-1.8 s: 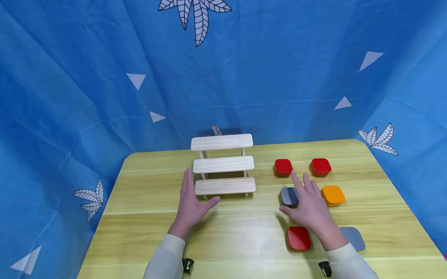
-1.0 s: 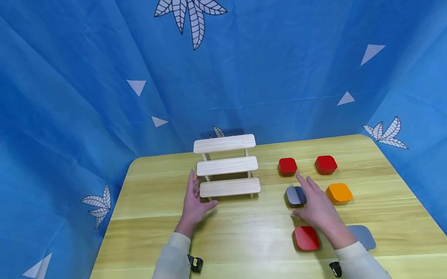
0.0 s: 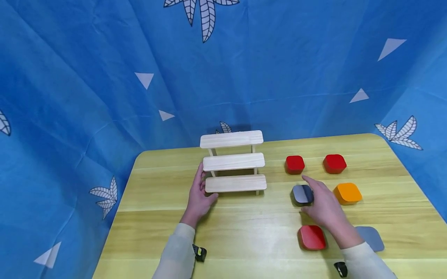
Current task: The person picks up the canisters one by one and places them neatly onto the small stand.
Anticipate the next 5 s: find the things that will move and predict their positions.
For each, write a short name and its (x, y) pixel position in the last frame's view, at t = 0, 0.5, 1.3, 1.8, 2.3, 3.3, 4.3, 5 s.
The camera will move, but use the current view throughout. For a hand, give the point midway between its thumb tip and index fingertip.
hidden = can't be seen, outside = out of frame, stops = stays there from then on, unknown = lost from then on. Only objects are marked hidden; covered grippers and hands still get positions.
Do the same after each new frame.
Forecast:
small grey square tin: (302, 195) (302, 195) (302, 195) (301, 193) (297, 192) (290, 188) (278, 184) (267, 183)
right hand: (303, 191) (302, 194) (302, 194) (301, 192) (297, 191) (290, 187) (278, 184) (267, 183)

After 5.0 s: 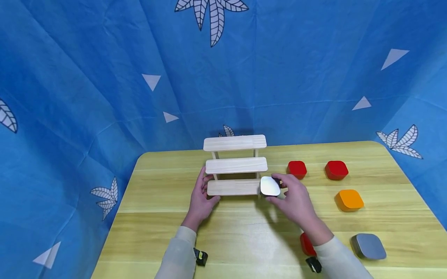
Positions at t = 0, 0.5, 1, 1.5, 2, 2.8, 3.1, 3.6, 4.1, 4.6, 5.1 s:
small grey square tin: (270, 187) (260, 186) (252, 188) (246, 188) (240, 188) (230, 187) (227, 187) (221, 186) stops
right hand: (270, 187) (260, 187) (252, 189) (246, 188) (240, 188) (229, 187) (226, 186) stops

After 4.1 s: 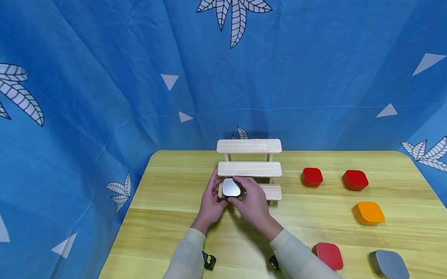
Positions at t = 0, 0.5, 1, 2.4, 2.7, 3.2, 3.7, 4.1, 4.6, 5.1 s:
right hand: (232, 187) (232, 187) (235, 188) (246, 191) (249, 191) (255, 193) (260, 195) (265, 197) (268, 201) (271, 205)

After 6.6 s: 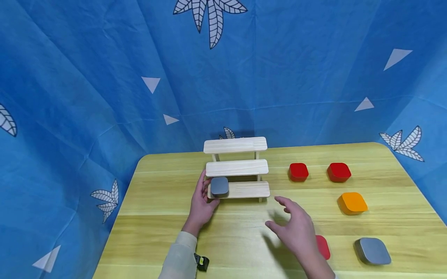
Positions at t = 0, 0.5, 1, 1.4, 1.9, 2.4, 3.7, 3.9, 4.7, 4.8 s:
right hand: (272, 208) (278, 210) (284, 209) (291, 207) (299, 205) (307, 204) (331, 202) (335, 201) (347, 200) (348, 200)

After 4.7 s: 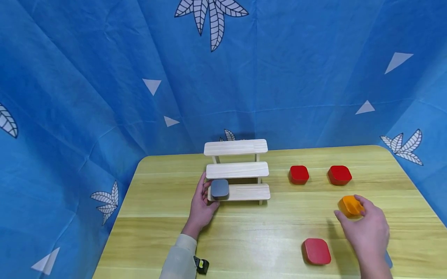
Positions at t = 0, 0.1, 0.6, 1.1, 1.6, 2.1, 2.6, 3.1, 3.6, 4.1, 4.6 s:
orange square tin: (352, 206) (352, 206) (352, 206) (352, 206) (352, 206) (352, 205) (351, 205) (350, 203) (347, 200) (341, 198) (336, 196)
right hand: (347, 203) (349, 202) (351, 202) (350, 203) (351, 203) (352, 203) (353, 202) (351, 199) (349, 197) (342, 194) (337, 193)

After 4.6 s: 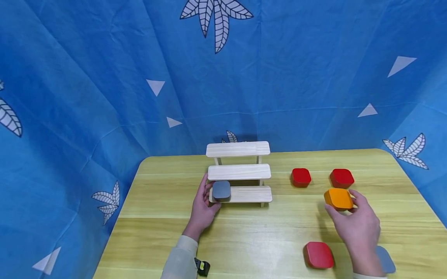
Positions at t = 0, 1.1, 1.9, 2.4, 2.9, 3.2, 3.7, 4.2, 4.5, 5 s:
orange square tin: (339, 199) (322, 195) (314, 192) (307, 190) (300, 189) (294, 187) (286, 187) (275, 187) (273, 187) (268, 188)
right hand: (340, 196) (322, 192) (314, 188) (306, 187) (300, 185) (294, 185) (287, 183) (276, 184) (274, 183) (268, 184)

